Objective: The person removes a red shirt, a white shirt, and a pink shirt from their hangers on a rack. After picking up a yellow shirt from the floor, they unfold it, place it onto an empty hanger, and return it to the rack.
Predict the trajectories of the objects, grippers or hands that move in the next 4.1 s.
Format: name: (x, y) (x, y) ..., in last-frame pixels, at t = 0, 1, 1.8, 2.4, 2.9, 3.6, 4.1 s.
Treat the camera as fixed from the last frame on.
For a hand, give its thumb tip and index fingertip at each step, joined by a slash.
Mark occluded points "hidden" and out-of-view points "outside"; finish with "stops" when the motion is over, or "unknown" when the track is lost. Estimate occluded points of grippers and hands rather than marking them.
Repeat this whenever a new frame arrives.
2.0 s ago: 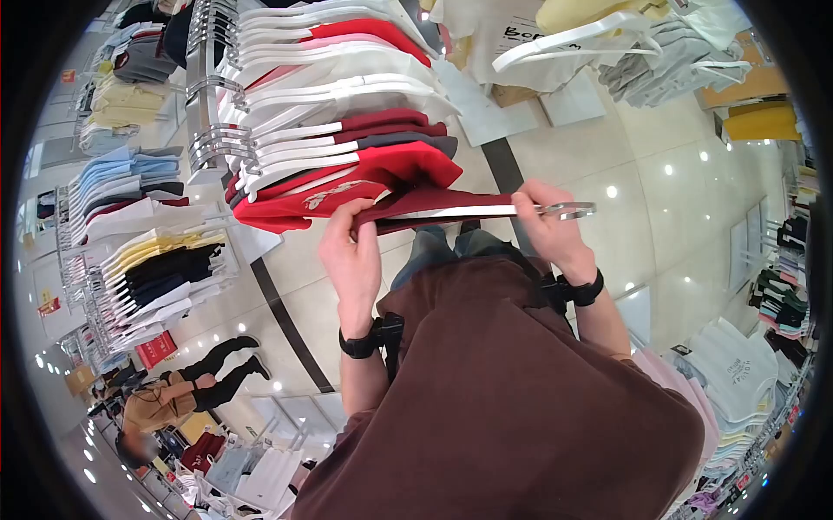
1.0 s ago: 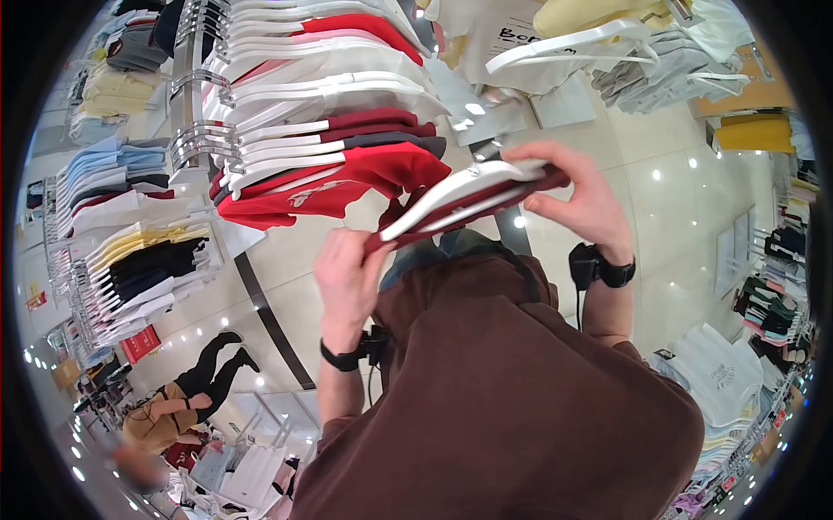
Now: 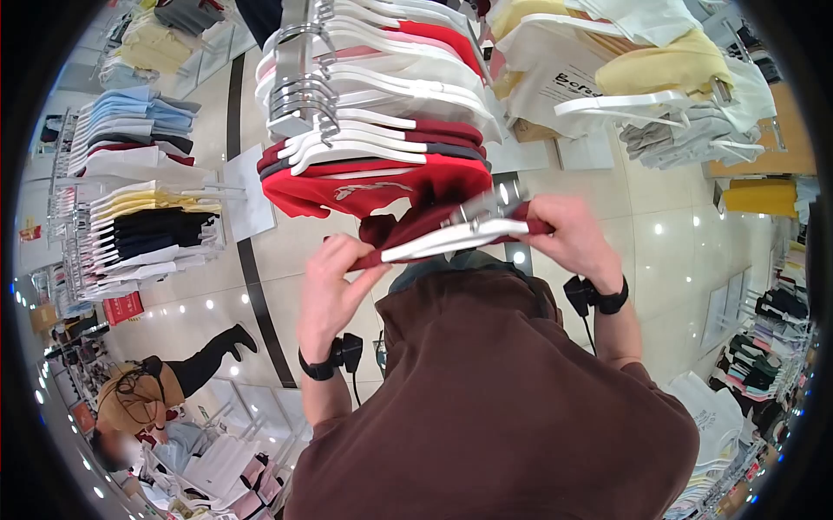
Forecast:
maroon shirt on white hanger: (442, 231) (557, 211) (469, 89) (345, 118) (335, 109) (346, 97) (346, 97)
red printed shirt on white hanger: (371, 185) (324, 134) (331, 106) (288, 136) (297, 143) (291, 147) (291, 147)
dark gray shirt on white hanger: (377, 147) (348, 140) (361, 142) (327, 154) (329, 150) (322, 151) (336, 167)
maroon shirt on white hanger: (384, 135) (384, 155) (376, 165) (347, 165) (353, 148) (347, 130) (347, 130)
maroon shirt on white hanger: (388, 125) (386, 146) (375, 158) (351, 160) (356, 138) (351, 113) (351, 113)
left hand: (386, 269)/(370, 257) (313, 109)/(332, 105) (308, 148)/(326, 133) (309, 175)/(310, 132) (306, 142)/(307, 145) (265, 170)/(261, 160) (281, 181)/(274, 164)
right hand: (518, 236)/(541, 230) (643, 244)/(664, 253) (570, 103)/(584, 85) (418, 102)/(426, 89) (391, 95)/(393, 90) (447, 111)/(450, 100) (457, 149)/(455, 146)

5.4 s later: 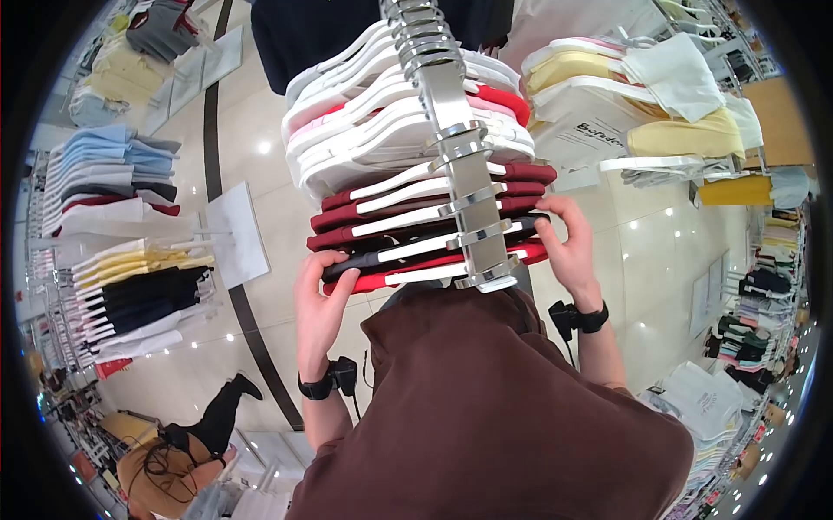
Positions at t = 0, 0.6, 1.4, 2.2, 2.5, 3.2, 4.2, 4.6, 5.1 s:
red printed shirt on white hanger: (498, 100) (482, 101) (549, 140) (641, 292) (598, 314) (457, 290) (424, 273) stops
red printed shirt on white hanger: (442, 272) (455, 263) (457, 264) (463, 253) (468, 264) (424, 257) stops
dark gray shirt on white hanger: (436, 244) (456, 241) (456, 241) (456, 241) (456, 241) (456, 241) (419, 230) (420, 234) (423, 241)
left hand: (352, 272)/(344, 260) (404, 284)/(389, 255) (388, 274)/(385, 251) (414, 264)/(409, 230) (423, 263)/(412, 228) (397, 307)/(398, 292) (353, 237)/(344, 220) (368, 248)/(358, 231) (303, 152)/(301, 135)
right hand: (538, 221)/(544, 207) (475, 103)/(472, 94) (622, 148)/(627, 161) (722, 304)/(724, 311) (660, 286)/(673, 293) (493, 264)/(517, 268) (513, 246)/(518, 220) (517, 216)/(518, 199) (513, 216)/(511, 200)

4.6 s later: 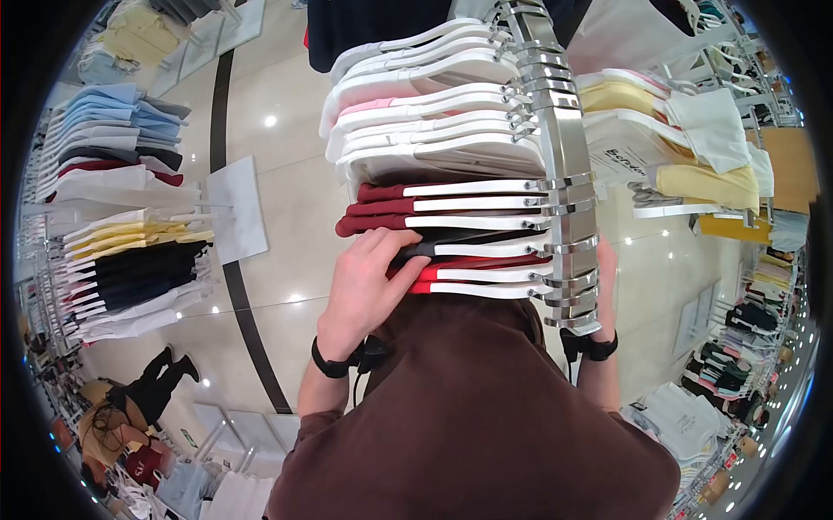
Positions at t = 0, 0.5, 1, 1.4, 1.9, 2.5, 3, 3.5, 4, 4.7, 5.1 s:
pink shirt on white hanger: (397, 103) (397, 103) (401, 113) (407, 120) (413, 121) (421, 112) (416, 121) (412, 106) (397, 113) stops
white shirt on white hanger: (436, 134) (436, 134) (436, 134) (436, 134) (436, 134) (436, 134) (436, 134) (436, 134) (436, 134) (436, 134) (446, 120)
left hand: (421, 258)/(412, 238) (363, 144)/(362, 124) (373, 151)/(369, 139) (379, 126)/(371, 111) (389, 130)/(385, 121) (392, 116)/(394, 109) (381, 122)/(384, 119) (389, 111)/(380, 99) (374, 149)/(378, 126) (377, 149)/(385, 125) (373, 151)/(368, 132)
right hand: (564, 241)/(566, 225) (562, 242)/(561, 226) (577, 228)/(574, 220) (579, 197)/(583, 176) (569, 130)/(557, 116) (543, 99)/(533, 92) (540, 113)/(528, 104) (542, 111)/(546, 98) (546, 164)/(542, 130) (558, 153)/(549, 138) (557, 147)/(561, 131)

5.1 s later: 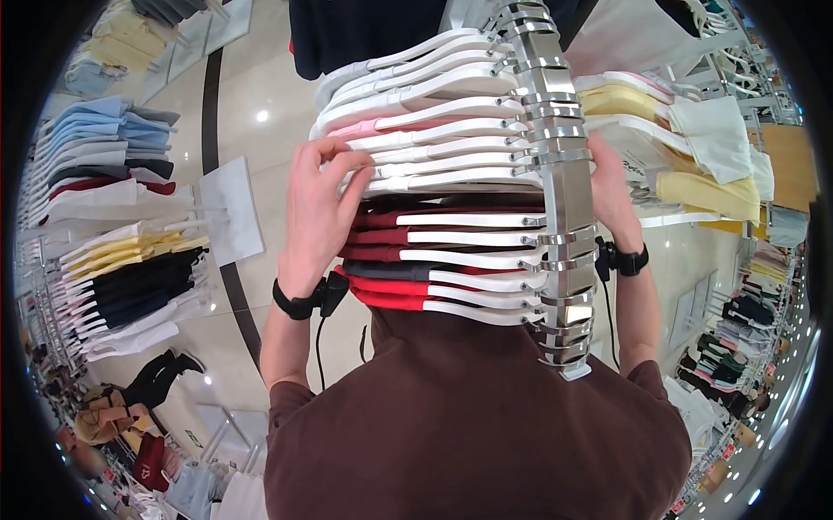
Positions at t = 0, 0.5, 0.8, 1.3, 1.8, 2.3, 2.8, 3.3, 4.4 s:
white shirt on white hanger: (442, 165) (444, 175) (444, 175) (444, 175) (444, 175) (451, 167) (615, 182) (609, 216) (612, 237)
white shirt on white hanger: (442, 181) (440, 187) (448, 181) (445, 175) (450, 184) (461, 187) (458, 165) (440, 154) (449, 153)
left hand: (365, 174)/(359, 154) (360, 217)/(354, 192) (372, 204)/(369, 187) (367, 201)/(359, 182) (374, 212)/(369, 198) (401, 218)/(403, 196) (391, 192)/(391, 173) (372, 168)/(375, 150) (394, 164)/(376, 155)
right hand: (557, 162)/(562, 144) (568, 198)/(568, 174) (565, 185)/(562, 168) (563, 173)/(562, 158) (564, 174)/(564, 162) (549, 178)/(541, 167) (667, 172)/(666, 163) (657, 237)/(655, 233) (650, 242)/(649, 233)

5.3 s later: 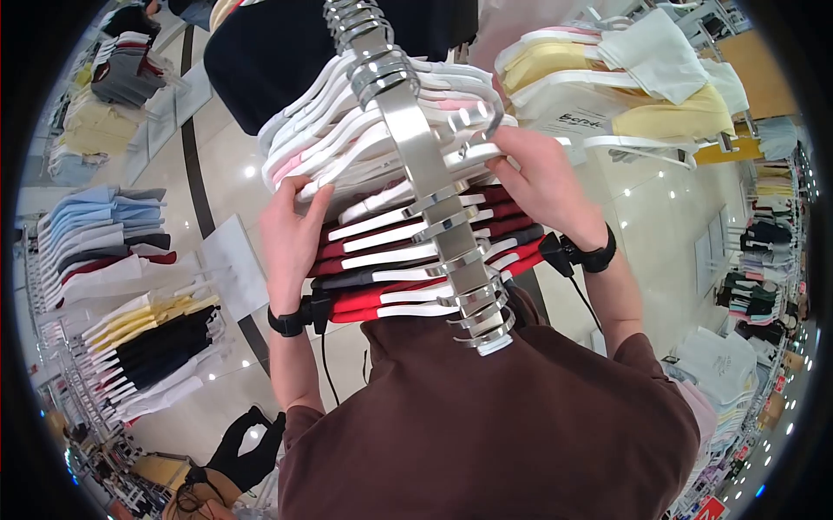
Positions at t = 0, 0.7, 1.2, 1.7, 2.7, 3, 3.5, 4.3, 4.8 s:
white shirt on white hanger: (416, 186) (394, 196) (466, 170) stops
white shirt on white hanger: (371, 153) (460, 149) stops
white T-shirt with black lettering: (653, 56) (653, 56) (653, 56) (653, 56) (755, 128) (776, 152) (785, 184) (720, 215) (721, 258)
left hand: (325, 188)/(309, 184) (294, 257)/(282, 237) (497, 306)/(478, 293) (682, 114)/(676, 86) unknown
right hand: (499, 162)/(480, 143) (476, 188)/(465, 156) (638, 231)/(633, 209) (686, 232)/(679, 217) unknown

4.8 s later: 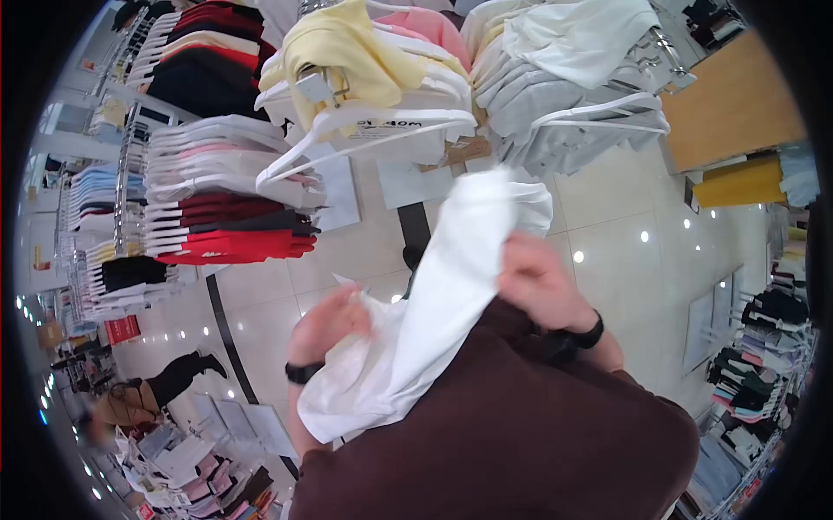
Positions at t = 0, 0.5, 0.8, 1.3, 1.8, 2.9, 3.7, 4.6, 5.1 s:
white T-shirt with black lettering: (429, 305) (417, 304) (428, 311) (463, 250) (457, 235) outside hidden outside outside
pale yellow T-shirt: (345, 52) (345, 52) (345, 52) (345, 52) (345, 52) (339, 75) outside outside outside
left hand: (315, 317)/(365, 305) (389, 269)/(434, 260) (385, 265)/(446, 269) (416, 264)/(414, 242) (429, 243)/(418, 212) (315, 112)/(287, 60) outside (272, 110)/(276, 97) (263, 97)/(265, 83)
right hand: (496, 280)/(502, 286) (462, 284)/(451, 257) (489, 296)/(458, 272) (496, 249)/(498, 241) (448, 246)/(444, 216) outside outside (378, 70)/(383, 56) (381, 74)/(373, 61)

